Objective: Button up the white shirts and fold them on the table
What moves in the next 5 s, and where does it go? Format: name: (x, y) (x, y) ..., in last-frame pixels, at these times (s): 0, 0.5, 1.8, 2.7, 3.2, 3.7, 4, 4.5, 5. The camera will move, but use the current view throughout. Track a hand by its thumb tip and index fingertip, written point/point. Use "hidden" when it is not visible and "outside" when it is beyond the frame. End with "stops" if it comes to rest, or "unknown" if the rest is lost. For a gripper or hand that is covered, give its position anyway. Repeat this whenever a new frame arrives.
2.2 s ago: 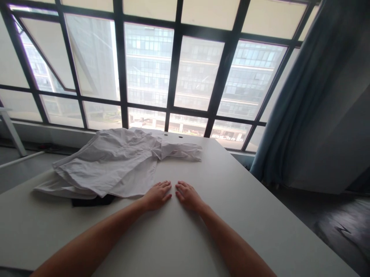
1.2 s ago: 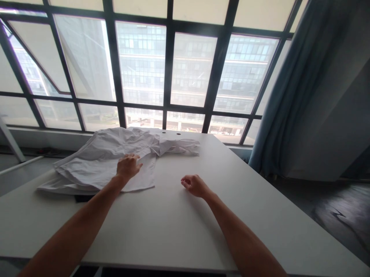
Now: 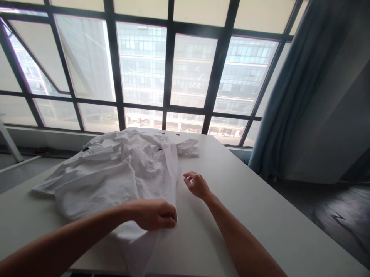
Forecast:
white button-up shirt: (124, 189) (146, 193) (172, 175) (167, 178) (162, 177) (168, 182) (171, 194) (175, 201) (178, 194)
left hand: (174, 210)/(170, 214) (148, 179)/(150, 172) (154, 142)/(150, 140) (150, 183)/(145, 185) (132, 197)/(140, 192) unknown
right hand: (185, 179)/(182, 176) (181, 180)/(179, 179) (217, 157)/(220, 157) (196, 200)/(200, 200) (206, 179)/(205, 183) (232, 180)/(227, 188) (205, 182)/(205, 177) (210, 173)/(211, 175) (217, 170)/(221, 173)

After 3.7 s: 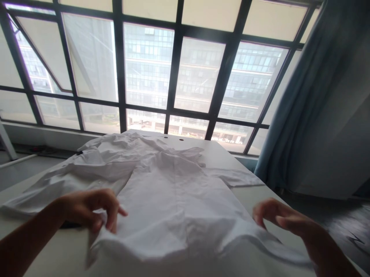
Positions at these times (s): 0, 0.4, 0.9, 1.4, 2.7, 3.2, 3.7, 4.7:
white button-up shirt: (176, 208) (177, 219) (182, 229) (183, 215) (184, 210) (185, 206) stops
right hand: (262, 210)/(251, 215) (219, 203)/(217, 195) (223, 190)/(223, 192) (228, 184)/(232, 188) (193, 164)/(189, 157) (181, 170)/(183, 173) (183, 170)/(182, 171) (188, 164)/(187, 167)

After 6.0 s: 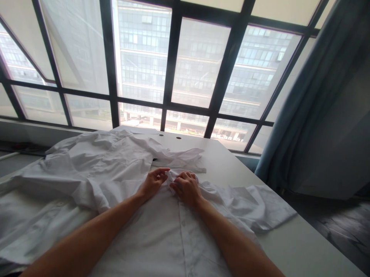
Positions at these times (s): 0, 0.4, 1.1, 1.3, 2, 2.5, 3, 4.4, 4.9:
left hand: (167, 176)/(170, 171) (161, 174)/(174, 171) (163, 179)/(174, 181) (165, 178)/(172, 180) (163, 177)/(164, 180) (160, 178)/(164, 181) (168, 181)/(171, 179) (178, 184)/(179, 186) (177, 184)/(180, 185)
right hand: (171, 185)/(174, 183) (174, 180)/(176, 182) (181, 185)/(173, 183) (182, 186)/(171, 182) (177, 183)/(173, 182) (193, 172)/(191, 170) (194, 171)/(192, 168) (186, 173)/(187, 167) (185, 172)/(187, 172)

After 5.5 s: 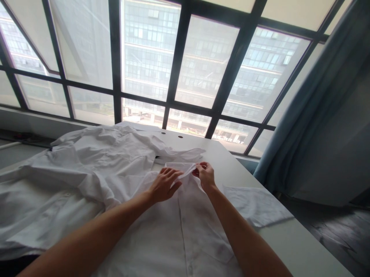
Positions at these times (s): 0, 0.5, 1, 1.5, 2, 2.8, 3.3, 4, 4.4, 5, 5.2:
white button-up shirt: (180, 231) (177, 224) (174, 231) (175, 245) (177, 240) (176, 241) (176, 238) (175, 243) stops
left hand: (179, 180)/(181, 176) (155, 187)/(156, 179) (148, 185)/(151, 179) (170, 196)/(170, 197) (174, 191)/(175, 194) (177, 192)/(171, 196) (181, 189)/(175, 195) (181, 190)/(176, 196) (183, 188)/(177, 196) (173, 190)/(171, 184) (171, 190)/(170, 180)
right hand: (195, 162)/(200, 163) (206, 185)/(202, 180) (225, 194)/(228, 190) (172, 195)/(177, 197) (178, 190)/(180, 195) (175, 187)/(178, 194) (178, 188)/(178, 192) (178, 192)/(177, 193) (174, 191)/(177, 194) (181, 187)/(181, 188) (183, 189)/(183, 185)

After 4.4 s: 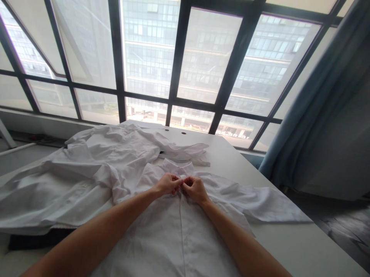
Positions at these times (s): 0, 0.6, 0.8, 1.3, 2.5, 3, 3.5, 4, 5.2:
white button-up shirt: (181, 227) (180, 227) (180, 227) (173, 235) outside (174, 272) (175, 261) (175, 252) (177, 255)
left hand: (187, 179)/(181, 187) (178, 182)/(176, 177) (176, 182)/(175, 174) (171, 181)/(173, 175) outside unknown
right hand: (179, 182)/(182, 185) (185, 179)/(185, 180) (187, 181)/(188, 177) (185, 194)/(189, 184) outside (205, 225)/(207, 227) (207, 219)/(210, 221) (216, 208)/(203, 201) outside

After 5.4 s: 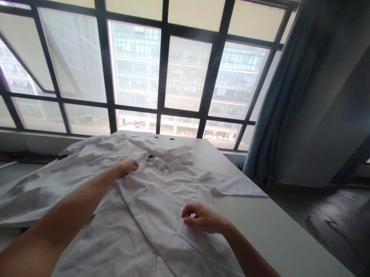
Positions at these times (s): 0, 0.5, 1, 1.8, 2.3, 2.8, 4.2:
white button-up shirt: (159, 217) (163, 216) (163, 215) (157, 225) (158, 222) (158, 223) hidden
left hand: (135, 168)/(136, 168) (148, 161)/(149, 158) (143, 164)/(140, 168) (136, 175)/(132, 175) (142, 166)/(139, 169) (147, 177)/(148, 170) (145, 185)/(145, 178)
right hand: (185, 223)/(182, 220) (195, 237)/(188, 237) (200, 264)/(192, 240) (187, 223)/(184, 209) (182, 220)/(186, 216) (163, 217)/(164, 201) unknown

